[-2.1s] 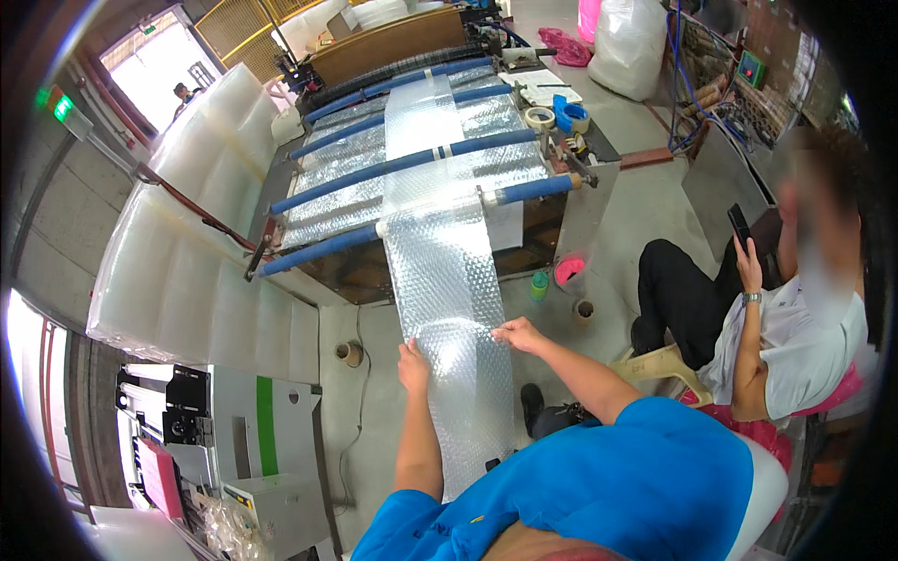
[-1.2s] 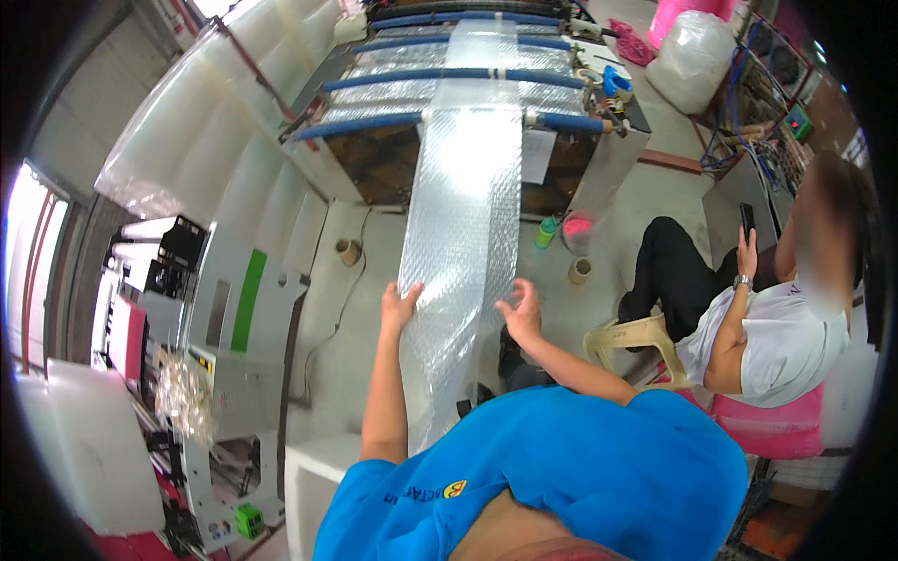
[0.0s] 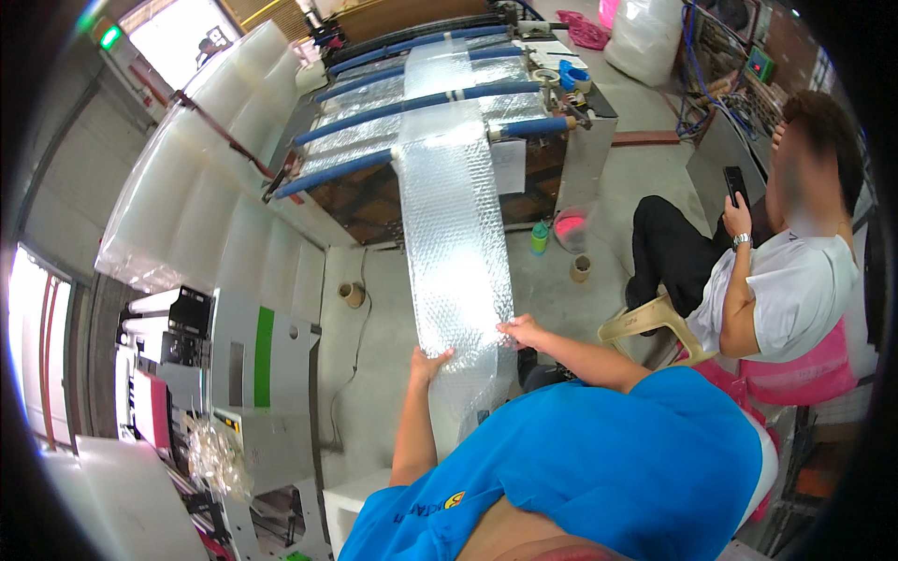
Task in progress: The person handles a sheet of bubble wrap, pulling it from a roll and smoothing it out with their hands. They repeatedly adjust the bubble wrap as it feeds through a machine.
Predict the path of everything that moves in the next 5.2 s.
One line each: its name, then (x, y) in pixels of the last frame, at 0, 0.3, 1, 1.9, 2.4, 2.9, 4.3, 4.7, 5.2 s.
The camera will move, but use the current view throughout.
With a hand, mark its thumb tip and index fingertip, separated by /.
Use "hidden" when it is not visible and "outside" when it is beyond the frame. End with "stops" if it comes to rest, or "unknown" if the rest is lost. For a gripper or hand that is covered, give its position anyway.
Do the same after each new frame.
long clear bubble wrap sheet: (455, 245) (450, 228) (439, 199) (445, 219) (448, 231) (453, 234) (453, 209) (456, 230) (452, 247)
left hand: (451, 353)/(431, 345) (452, 358)/(435, 348) (420, 263)/(402, 264) (432, 299)/(410, 294) (431, 328)/(405, 324) (435, 338)/(426, 339) (450, 291)/(429, 290) (431, 297)/(412, 305) (431, 328)/(414, 332)
right hand: (497, 327)/(498, 333) (495, 333)/(499, 341) (486, 263)/(494, 253) (460, 324)/(465, 315) (486, 302)/(487, 306) (499, 309)/(499, 315) (489, 277)/(492, 276) (498, 316)/(500, 321) (497, 311)/(498, 320)

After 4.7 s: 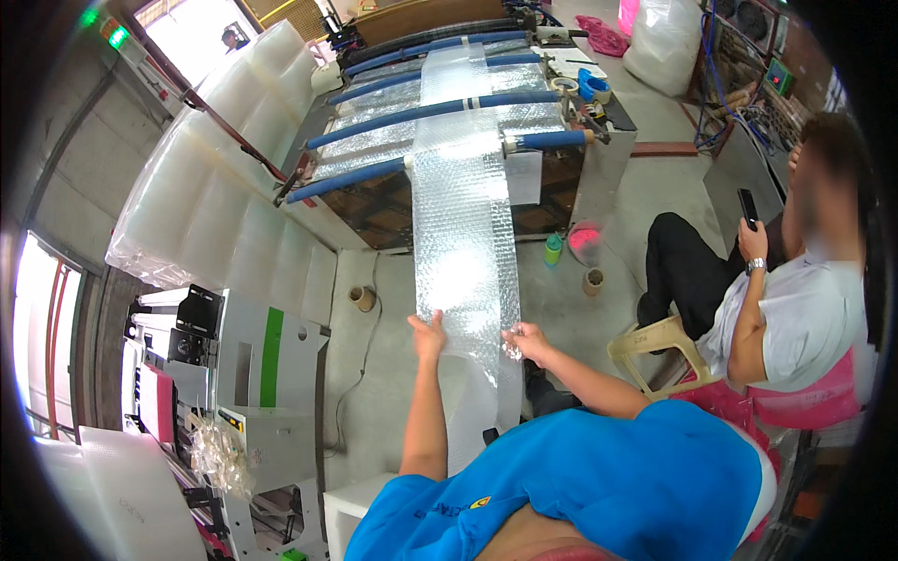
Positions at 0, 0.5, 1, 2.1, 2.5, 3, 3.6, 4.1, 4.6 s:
long clear bubble wrap sheet: (464, 245) (459, 264) (462, 266) (449, 210) (449, 209) (461, 216) (462, 266) (460, 264) (471, 246)
left hand: (437, 313)/(418, 320) (436, 346)/(419, 348) (448, 351)/(428, 348) (438, 274)/(422, 278) (429, 267)/(416, 279) (438, 316)/(434, 323) (449, 356)/(427, 353) (444, 358)/(428, 358) (450, 353)/(439, 362)
right hand: (504, 334)/(506, 339) (503, 331)/(503, 339) (506, 339)/(512, 346) (493, 262)/(498, 266) (494, 271)/(507, 256) (454, 332)/(437, 337) (475, 380)/(469, 383) (506, 326)/(506, 333) (512, 326)/(510, 332)

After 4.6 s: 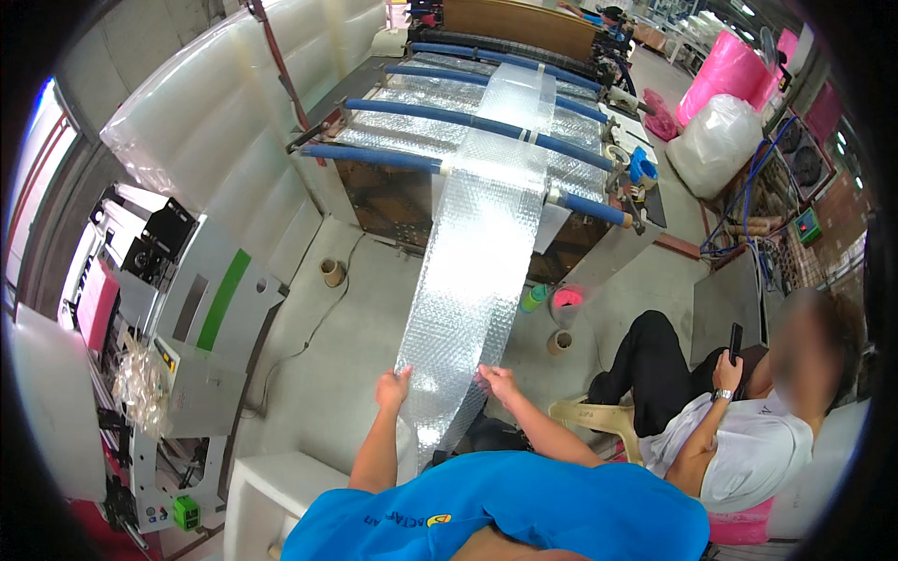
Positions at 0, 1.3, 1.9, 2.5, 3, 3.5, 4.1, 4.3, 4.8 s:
long clear bubble wrap sheet: (470, 273) (471, 266) (460, 259) (458, 263) (470, 262) (477, 235) (474, 249) (470, 256) (461, 294)
left hand: (410, 369)/(395, 373) (431, 351)/(421, 351) (407, 344)/(386, 335) (406, 355)/(377, 341) (419, 347)/(404, 348) (442, 270)/(425, 273) (437, 312)/(420, 306) (427, 324)/(416, 325) (406, 369)/(393, 360)
right hand: (481, 367)/(476, 371) (433, 377)/(421, 376) (468, 359)/(463, 362) (467, 363)/(465, 367) (482, 360)/(481, 365) (505, 284)/(503, 288) (484, 367)/(489, 364) (463, 353)/(463, 347) (492, 365)/(500, 363)

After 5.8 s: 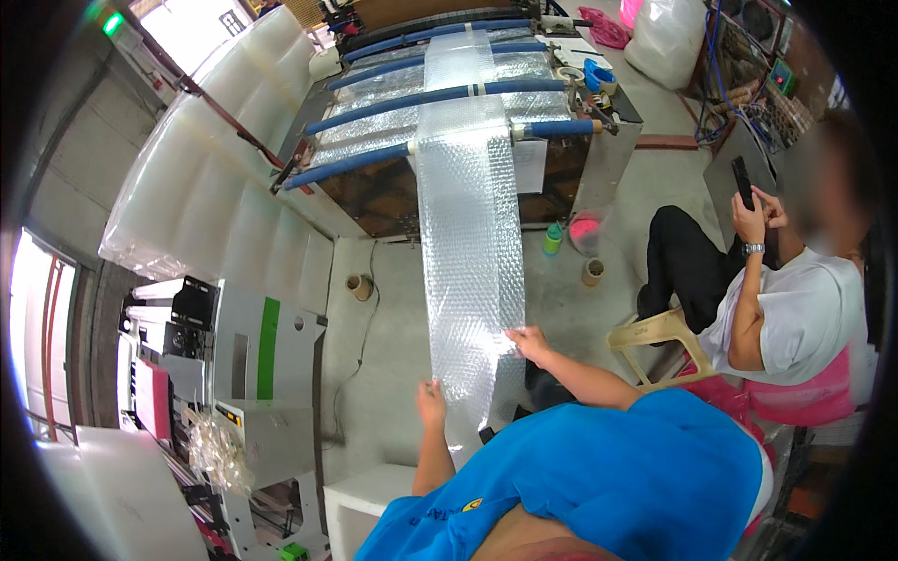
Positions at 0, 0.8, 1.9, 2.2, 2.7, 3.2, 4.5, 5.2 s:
long clear bubble wrap sheet: (471, 245) (462, 207) (462, 267) (473, 255) (465, 235) (471, 220) (474, 242) (470, 281)
left hand: (436, 380)/(429, 382) (424, 280)/(433, 297) (392, 324)/(387, 331) (413, 331)/(414, 339) (422, 336)/(421, 339) (431, 310)/(431, 318) (453, 332)/(428, 335) (459, 383)/(438, 373)
right hand: (508, 329)/(507, 334) (503, 213)/(498, 220) (504, 319)/(503, 332) (514, 328)/(515, 337) (508, 333)/(510, 339) (514, 309)/(516, 315) (513, 334)/(515, 339) (516, 350)/(519, 354)

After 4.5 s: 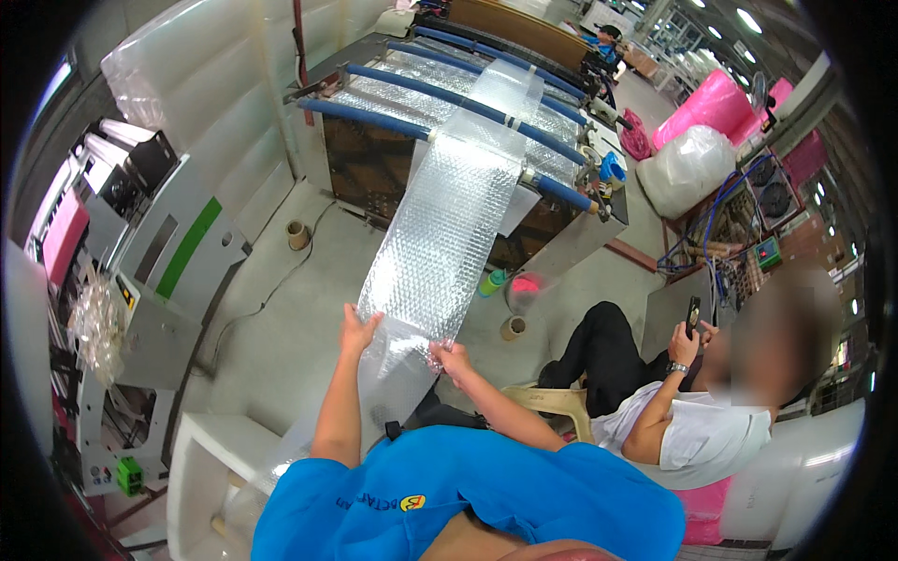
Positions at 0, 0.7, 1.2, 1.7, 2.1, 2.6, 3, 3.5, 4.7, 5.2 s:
long clear bubble wrap sheet: (438, 245) (422, 276) (430, 269) (431, 228) (439, 209) (443, 201) (439, 233) (408, 286) (436, 246) (445, 222)
left hand: (379, 316)/(353, 308) (368, 365)/(349, 347) (357, 364)/(345, 355) (361, 333)/(355, 331) (385, 281)/(377, 279) (385, 294)/(368, 290) (378, 316)/(355, 304) (331, 303)/(319, 297) (353, 319)/(347, 325) (380, 245)/(376, 255)
right hand: (432, 344)/(432, 350) (433, 358)/(432, 363) (428, 361)/(430, 368) (429, 333)/(427, 339) (450, 277)/(445, 281) (451, 272)/(448, 275) (432, 336)/(429, 337) (433, 355)/(427, 360) (446, 332)/(443, 337) (473, 264)/(478, 262)

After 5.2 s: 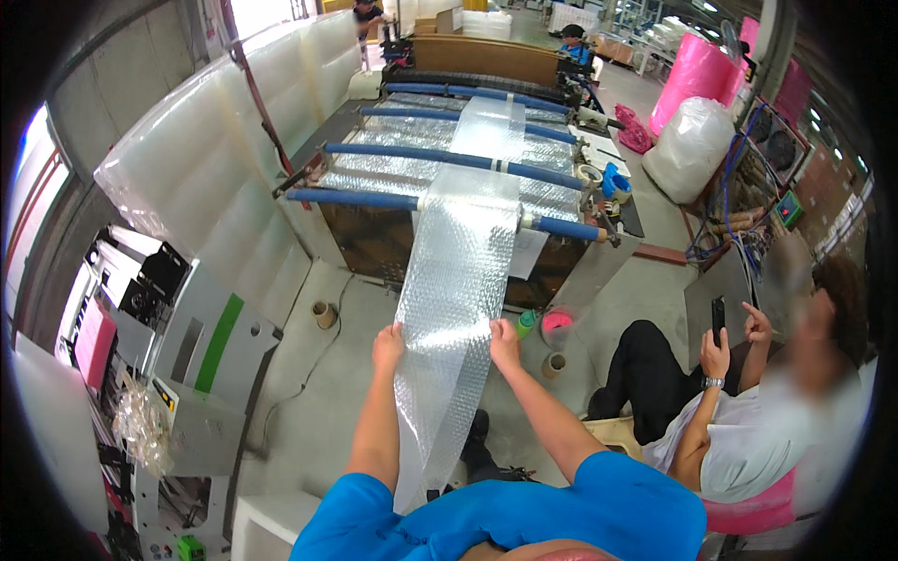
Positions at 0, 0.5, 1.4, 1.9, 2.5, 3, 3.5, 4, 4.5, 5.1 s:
long clear bubble wrap sheet: (457, 288) (454, 306) (441, 354) (436, 336) (456, 305) (455, 292) (453, 317) (455, 345) (431, 371) (440, 351)
left hand: (398, 324)/(397, 332) (414, 402)/(402, 406) (397, 427)/(366, 401) (389, 428)/(368, 413) (412, 402)/(393, 395) (404, 339)/(391, 344) (419, 420)/(409, 404) (422, 443)/(400, 431) (358, 429)/(361, 434) (383, 437)/(379, 442)
right hand: (494, 324)/(498, 320) (428, 405)/(406, 414) (459, 418)/(458, 418) (457, 418)/(454, 422) (475, 392)/(471, 396) (492, 324)/(490, 328) (457, 434)/(457, 433) (475, 426)/(475, 423) (463, 430)/(461, 429) (469, 436)/(470, 435)

